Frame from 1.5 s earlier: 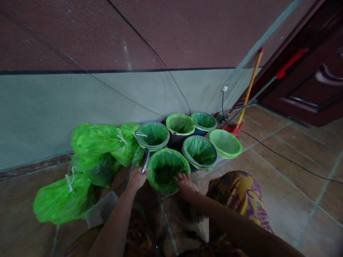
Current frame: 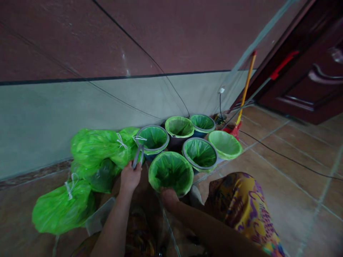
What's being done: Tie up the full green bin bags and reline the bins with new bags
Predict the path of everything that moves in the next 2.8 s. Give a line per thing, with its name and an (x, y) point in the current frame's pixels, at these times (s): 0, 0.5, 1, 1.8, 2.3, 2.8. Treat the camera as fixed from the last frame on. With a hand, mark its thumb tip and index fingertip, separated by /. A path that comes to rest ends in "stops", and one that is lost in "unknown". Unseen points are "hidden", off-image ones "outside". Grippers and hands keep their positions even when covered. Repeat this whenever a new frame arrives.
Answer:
grey plastic bin rim ring: (138, 158) (144, 159) (169, 179) (141, 158) (112, 141) (96, 137)
left hand: (138, 162)/(139, 163) (122, 156)/(128, 153) (148, 175)/(147, 173) (125, 162)/(127, 167) (108, 157)/(112, 159) (108, 159)/(112, 158)
right hand: (164, 195)/(161, 194) (174, 172)/(171, 169) (192, 175)/(190, 176) (181, 159)/(178, 158) (175, 160)/(173, 157) (165, 155)/(163, 157)

